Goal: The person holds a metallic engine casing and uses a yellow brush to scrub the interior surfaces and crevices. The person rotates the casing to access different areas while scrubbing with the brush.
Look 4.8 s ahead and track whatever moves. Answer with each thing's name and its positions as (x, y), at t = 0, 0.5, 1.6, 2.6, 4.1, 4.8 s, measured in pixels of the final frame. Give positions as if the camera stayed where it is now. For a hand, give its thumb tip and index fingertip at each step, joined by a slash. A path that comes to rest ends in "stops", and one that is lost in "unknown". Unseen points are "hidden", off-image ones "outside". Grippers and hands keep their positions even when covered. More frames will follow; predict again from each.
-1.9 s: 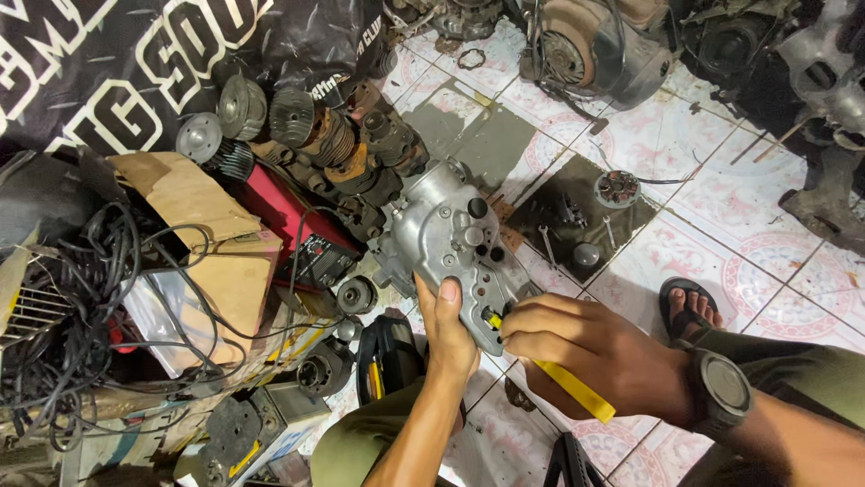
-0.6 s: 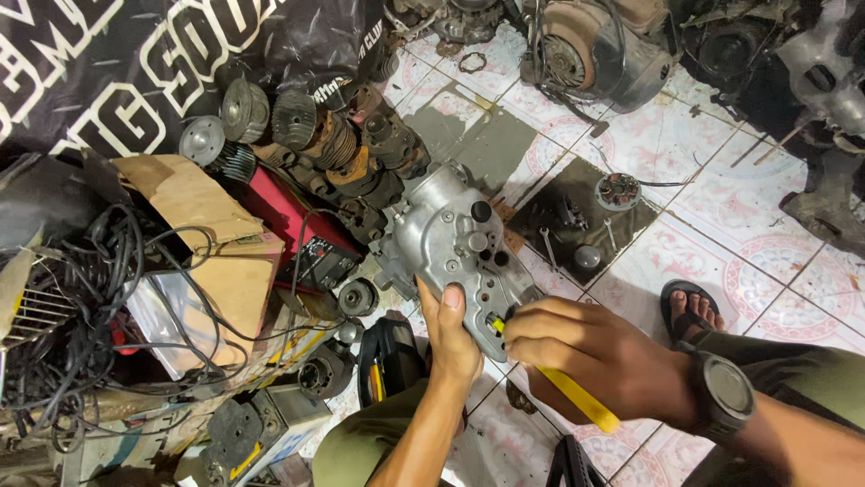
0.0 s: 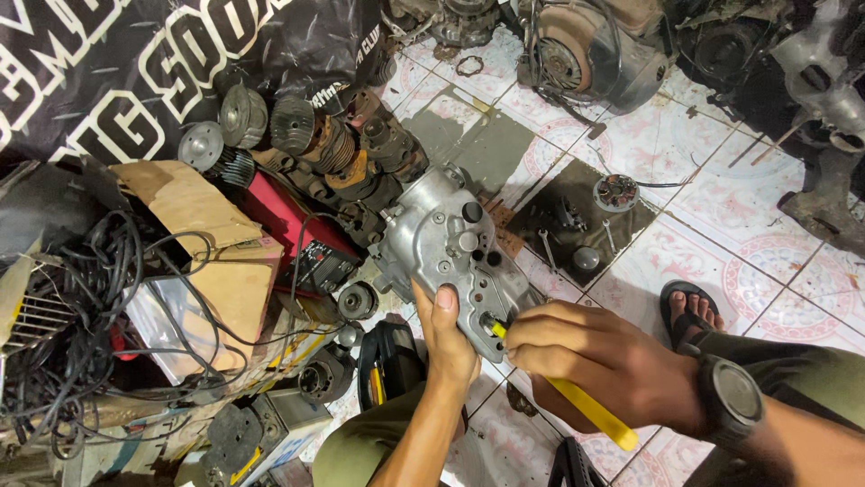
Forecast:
silver metal engine casing: (456, 256) (453, 256) (452, 254) (451, 253) (498, 326) (496, 337)
yellow brush: (570, 390) (564, 386) (562, 377) (579, 349) (662, 458) (675, 465)
left hand: (447, 300)/(439, 259) (444, 298)/(436, 258) (444, 299)/(431, 256) (444, 296)/(427, 247) (489, 383)/(486, 321) (494, 400)/(471, 329)
right hand: (544, 385)/(517, 368) (531, 390)/(511, 367) (524, 382)/(512, 361) (539, 359)/(529, 348) (623, 461)/(613, 443) (623, 466)/(625, 450)

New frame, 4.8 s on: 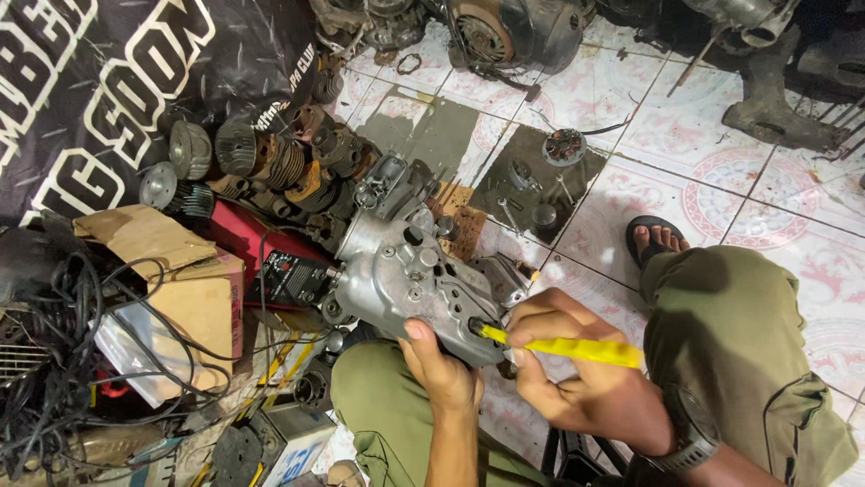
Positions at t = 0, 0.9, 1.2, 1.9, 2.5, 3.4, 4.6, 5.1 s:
silver metal engine casing: (416, 284) (410, 291) (408, 293) (386, 309) stops
yellow brush: (560, 346) (617, 313) (592, 325) (547, 350) (536, 354) (540, 336) (527, 349) (527, 340)
left hand: (412, 337)/(401, 286) (398, 328)/(400, 291) (403, 334)/(396, 301) (404, 364)/(379, 313) (428, 365)/(368, 323) (431, 373)/(354, 325) (418, 365)/(365, 321) (419, 363)/(370, 318)
right hand: (517, 361)/(511, 342) (560, 322)/(565, 308) (539, 342)/(543, 315) (502, 364)/(506, 347) (488, 370)/(488, 355) (492, 355)/(492, 348) (478, 366)/(479, 356) (483, 362)/(482, 345)

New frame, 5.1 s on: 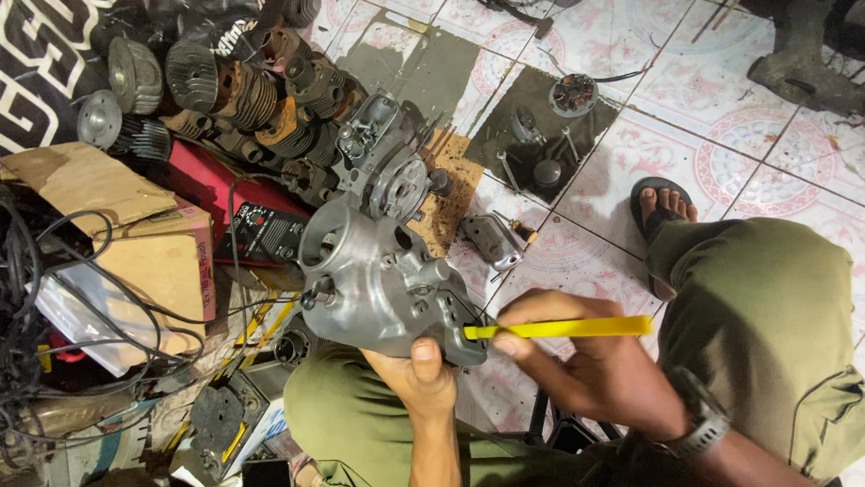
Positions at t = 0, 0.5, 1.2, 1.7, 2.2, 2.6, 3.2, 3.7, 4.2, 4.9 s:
silver metal engine casing: (385, 287) (390, 281) (399, 278) (396, 279) (395, 282) (393, 286) (392, 286) (405, 280) (418, 277) (430, 283)
yellow brush: (557, 329) (571, 314) (562, 324) (564, 323) (558, 328) (576, 337) (600, 322) (603, 321) (592, 325) (588, 315)
left hand: (426, 350)/(365, 290) (432, 344)/(369, 290) (438, 335)/(367, 284) (436, 342)/(360, 290) (434, 345)/(379, 285) (426, 353)/(374, 283) (427, 353)/(370, 288) (370, 324)/(410, 273) (378, 318)/(426, 254) (396, 325)/(438, 274)
right hand: (503, 353)/(502, 332) (518, 337)/(515, 322) (509, 344)/(510, 324) (509, 344)/(513, 326) (503, 352)/(506, 332) (519, 354)/(519, 334) (539, 335)/(543, 330) (558, 331)/(552, 307) (545, 345)/(540, 330) (541, 333)/(533, 309)

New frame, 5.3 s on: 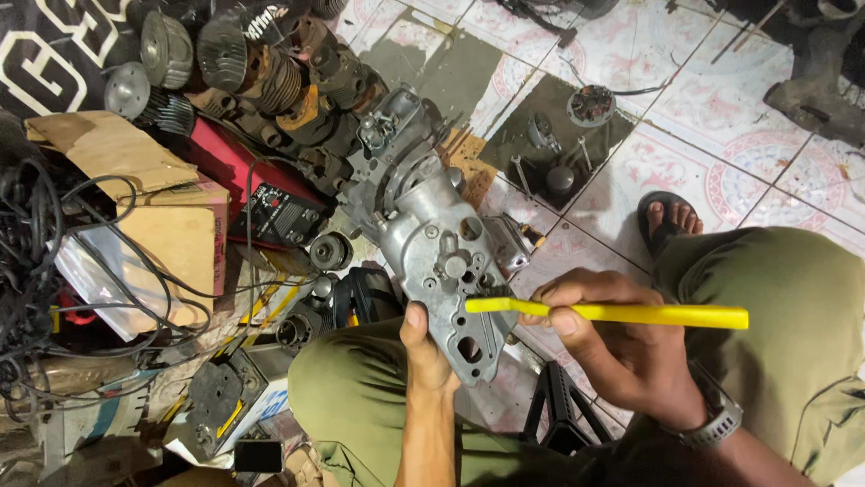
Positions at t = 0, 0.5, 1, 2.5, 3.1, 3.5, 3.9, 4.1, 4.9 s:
silver metal engine casing: (446, 279) (449, 280) (449, 276) (423, 259) (398, 241) (431, 209) (437, 214) (451, 224) (442, 217)
yellow brush: (607, 313) (619, 323) (611, 320) (644, 297) (681, 183) (522, 95) (509, 112) (511, 109) (557, 174)
left hand: (416, 316)/(458, 273) (412, 320)/(457, 278) (406, 310)/(458, 272) (401, 290)/(427, 271) (432, 305)/(329, 233) (440, 269)/(357, 186) (360, 260)/(323, 178) (341, 216)/(421, 200) (377, 196)/(433, 195)
right hand: (561, 324)/(549, 305) (573, 333)/(563, 313) (566, 330)/(554, 311) (621, 311)/(606, 283) (626, 187)/(590, 172) (483, 156)/(469, 93) (476, 164)/(458, 111) (484, 166)/(455, 107) (588, 200)/(590, 160)

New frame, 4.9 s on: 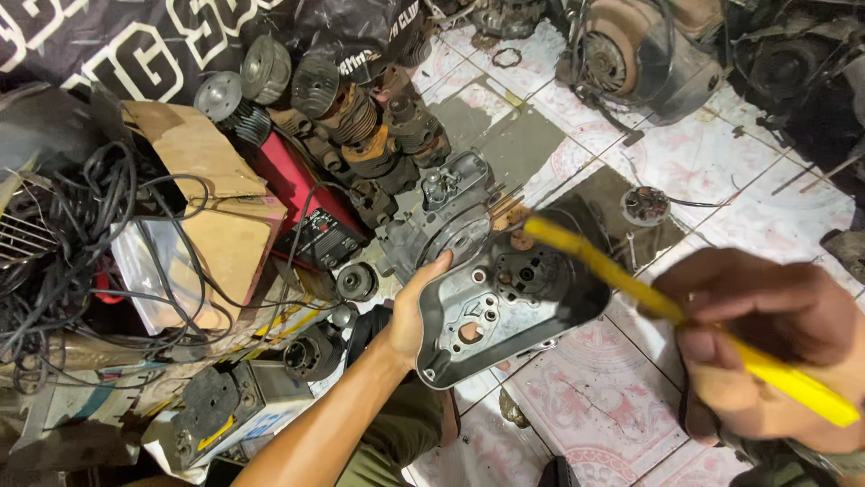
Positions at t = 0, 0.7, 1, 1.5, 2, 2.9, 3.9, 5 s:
silver metal engine casing: (508, 298) (531, 301) (531, 297) (531, 293) (530, 288) (529, 293) (527, 306) (534, 302)
yellow brush: (669, 311) (561, 313) (544, 306) (535, 324) (530, 320) (535, 322) (534, 318) (544, 332)
left hand: (449, 262)/(502, 272) (477, 268)/(525, 286) (471, 272)/(513, 287) (466, 273)/(504, 278) (462, 271)/(501, 271) (464, 274)/(520, 287) (461, 278)/(511, 283) (473, 289)/(515, 272)
right hand: (699, 347)/(713, 311) (569, 345)/(553, 309) (602, 316)/(555, 308) (562, 335)/(570, 343) (556, 347)/(554, 335) (559, 341)/(563, 340) (569, 331)/(558, 321) (567, 349)/(569, 333)

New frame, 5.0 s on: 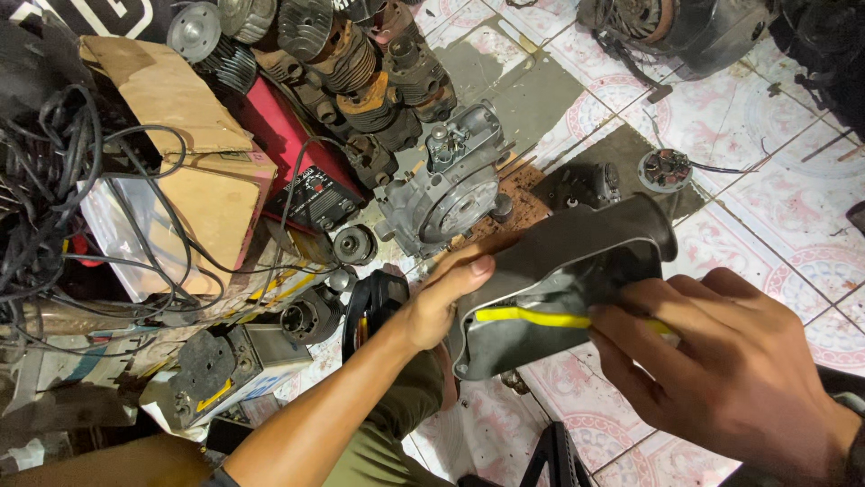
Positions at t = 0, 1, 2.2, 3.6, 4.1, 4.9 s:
silver metal engine casing: (557, 284) (548, 260) (531, 247) (508, 226) (503, 224) (501, 229)
yellow brush: (570, 321) (585, 311) (647, 285) (553, 368) (546, 379) (534, 366)
left hand: (490, 269)/(535, 249) (476, 278)/(515, 223) (473, 277)/(508, 225) (442, 254)/(484, 199) (433, 250)/(482, 230) (428, 246)/(477, 240)
right hand: (597, 340)/(600, 323) (617, 331)/(594, 315) (639, 292)/(652, 280) (547, 395)/(568, 387) (538, 407)/(587, 417) (524, 378)/(573, 393)

